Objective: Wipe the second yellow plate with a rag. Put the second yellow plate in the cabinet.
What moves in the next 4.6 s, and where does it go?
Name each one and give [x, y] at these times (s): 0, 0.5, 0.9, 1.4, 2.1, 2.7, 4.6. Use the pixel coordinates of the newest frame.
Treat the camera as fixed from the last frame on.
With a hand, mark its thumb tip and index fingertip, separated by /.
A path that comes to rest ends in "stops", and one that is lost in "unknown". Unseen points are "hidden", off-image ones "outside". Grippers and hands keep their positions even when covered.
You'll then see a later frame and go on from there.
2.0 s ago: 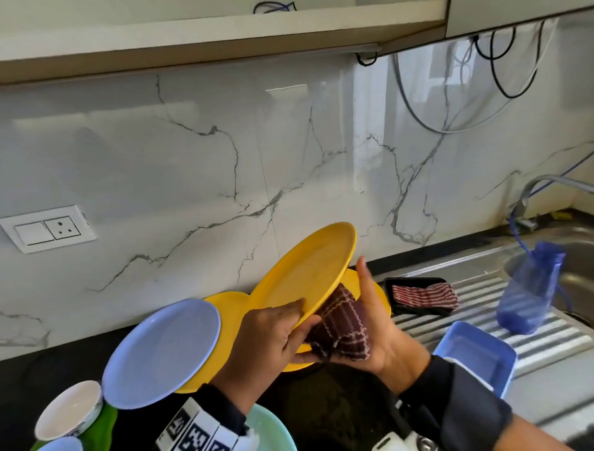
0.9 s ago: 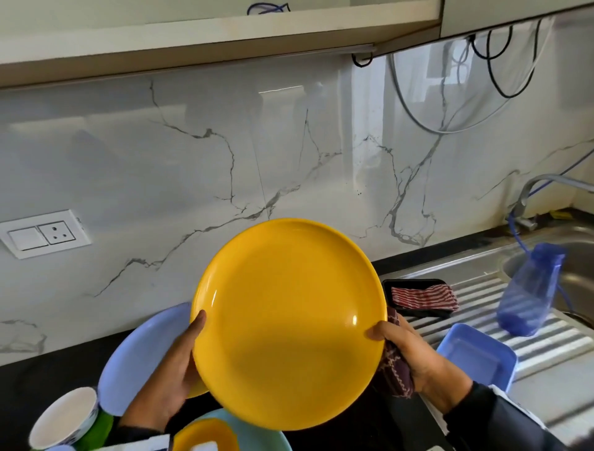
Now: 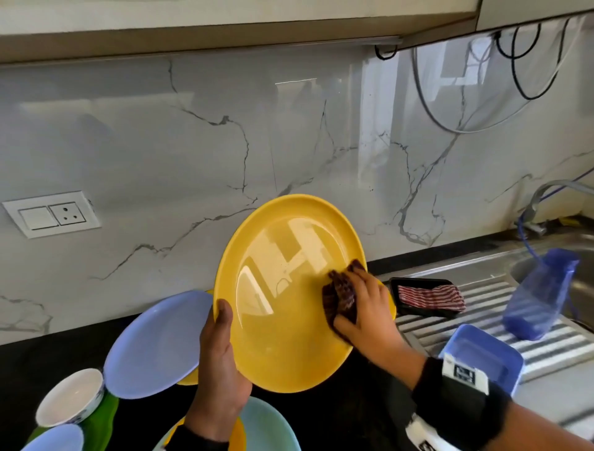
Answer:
yellow plate: [291, 293] [301, 294] [293, 300] [304, 308] [302, 312] [295, 311] outside
dark maroon checked rag: [341, 298] [253, 353] [343, 278] [260, 371] [288, 268] [420, 329] hidden
left hand: [230, 302]/[245, 279] [229, 294]/[259, 294] [224, 304]/[246, 281] [234, 306]/[256, 305] [223, 294]/[252, 297] [227, 314]/[225, 287] outside
right hand: [332, 321]/[343, 270] [267, 373]/[238, 322] [334, 309]/[335, 268] [265, 391]/[247, 342] [283, 292]/[287, 239] [406, 359]/[392, 321] outside

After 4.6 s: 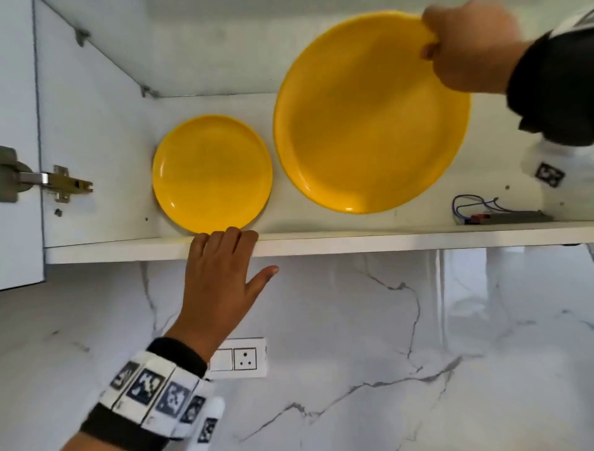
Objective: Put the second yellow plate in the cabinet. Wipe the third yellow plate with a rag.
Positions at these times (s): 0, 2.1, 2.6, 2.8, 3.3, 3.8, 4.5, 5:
yellow plate: [371, 113] [560, 240] stops
left hand: [273, 261]/[246, 243] [255, 258]/[251, 238] [264, 220]/[268, 206] [296, 344]/[298, 320] outside outside outside outside

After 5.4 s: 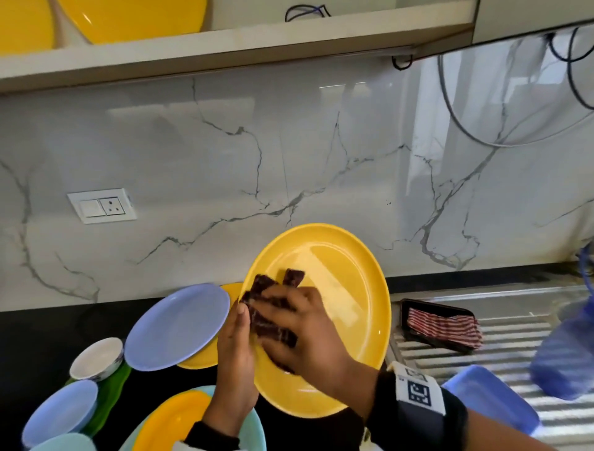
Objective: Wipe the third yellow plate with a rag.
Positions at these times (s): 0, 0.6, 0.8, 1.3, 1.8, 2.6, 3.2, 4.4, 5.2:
yellow plate: [317, 319] [290, 311] [286, 315] [305, 336] [332, 343] [299, 328] [304, 354] [281, 305] [284, 316]
dark maroon checked rag: [271, 316] [332, 334] [337, 288] [285, 321] [274, 308] [349, 326] [253, 335] [321, 335] [298, 324]
left hand: [242, 301]/[259, 288] [221, 301]/[235, 287] [205, 307]/[219, 292] [212, 320]/[219, 307] [235, 308]/[251, 296] [246, 303]/[252, 294] [235, 326]/[259, 305] [226, 295]/[228, 279] [204, 311]/[206, 299]
right hand: [259, 340]/[249, 300] [350, 365]/[325, 354] [342, 313]/[327, 292] [297, 324]/[302, 295] [265, 355]/[273, 297] [360, 335]/[351, 325] [259, 360]/[226, 315] [314, 333]/[328, 305] [301, 332]/[305, 273]

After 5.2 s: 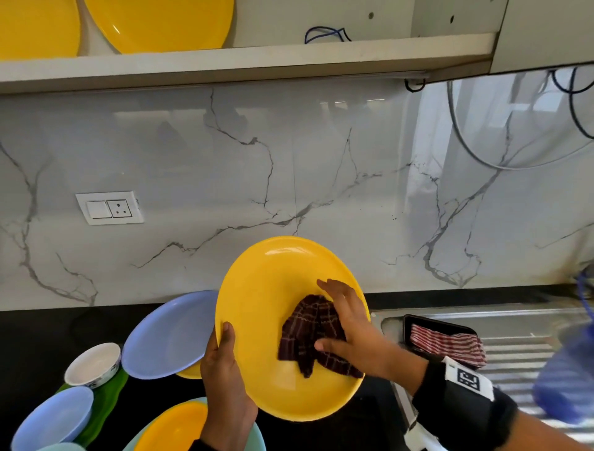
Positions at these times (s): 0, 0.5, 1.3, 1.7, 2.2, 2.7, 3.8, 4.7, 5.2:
yellow plate: [291, 327] [291, 320] [304, 323] [296, 316] [319, 341] [299, 342] [330, 368] [298, 322] [303, 336]
dark maroon checked rag: [314, 335] [323, 343] [266, 295] [316, 372] [275, 339] [349, 377] [302, 332] [309, 413] [335, 319]
left hand: [219, 318]/[216, 307] [222, 317]/[228, 299] [232, 313]/[256, 310] [228, 320]/[244, 295] [239, 309]/[260, 304] [225, 323]/[231, 307] [260, 320]/[280, 320] [235, 313]/[239, 294] [254, 346]/[264, 321]
right hand: [311, 344]/[317, 285] [326, 376]/[327, 339] [279, 319]/[273, 281] [333, 394]/[311, 381] [297, 399]/[270, 326] [375, 380]/[334, 343] [329, 361]/[281, 339] [320, 445]/[301, 385] [365, 323]/[353, 300]

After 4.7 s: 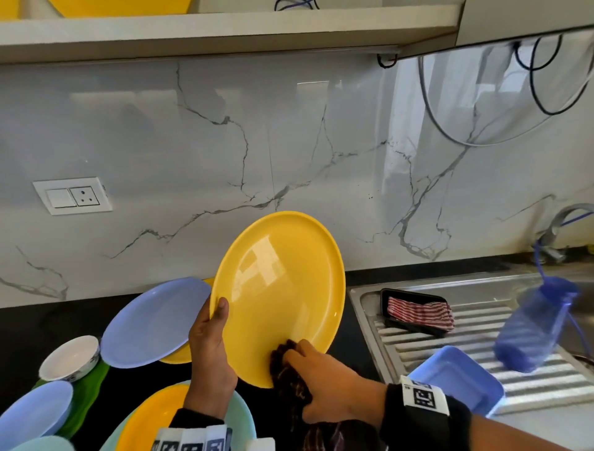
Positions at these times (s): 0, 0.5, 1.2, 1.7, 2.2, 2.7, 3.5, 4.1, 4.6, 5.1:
yellow plate: [278, 299] [283, 312] [293, 321] [288, 312] [294, 334] [293, 329] [288, 286] [281, 304] [259, 299] [304, 340]
dark maroon checked rag: [292, 383] [315, 295] [248, 332] [340, 316] [247, 300] [257, 285] [261, 372] [333, 275] [289, 366] [368, 303]
left hand: [214, 293]/[218, 276] [235, 323]/[245, 301] [220, 320]/[259, 300] [234, 320]/[252, 293] [228, 320]/[261, 298] [245, 311]/[258, 289] [228, 296]/[254, 287] [224, 292]/[229, 275] [208, 285]/[200, 278] [261, 318]/[255, 329]
right hand: [304, 411]/[285, 359] [344, 297]/[331, 276] [257, 375]/[239, 326] [346, 340]/[337, 315] [271, 327]/[252, 300] [283, 312]/[255, 276] [276, 395]/[254, 359] [327, 293]/[326, 266] [288, 410]/[276, 363] [348, 295]/[342, 272]

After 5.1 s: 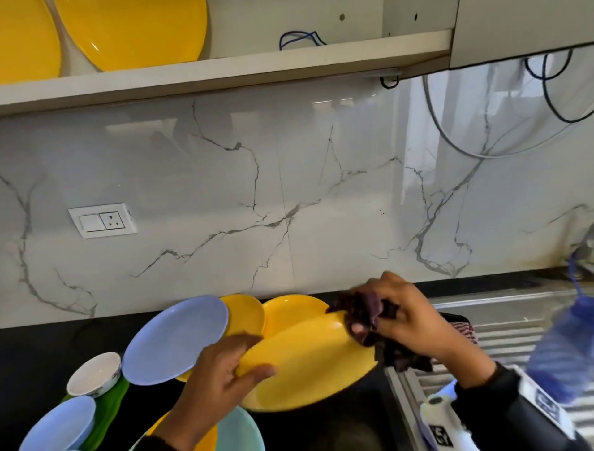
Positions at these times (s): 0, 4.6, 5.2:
yellow plate: [306, 363] [297, 333] [286, 328]
dark maroon checked rag: [371, 325] [379, 329] [389, 298]
left hand: [264, 340]/[259, 350] [294, 335]/[308, 334] [201, 307]/[229, 311]
right hand: [351, 317]/[345, 293] [328, 321]/[345, 317] [359, 292]/[375, 306]

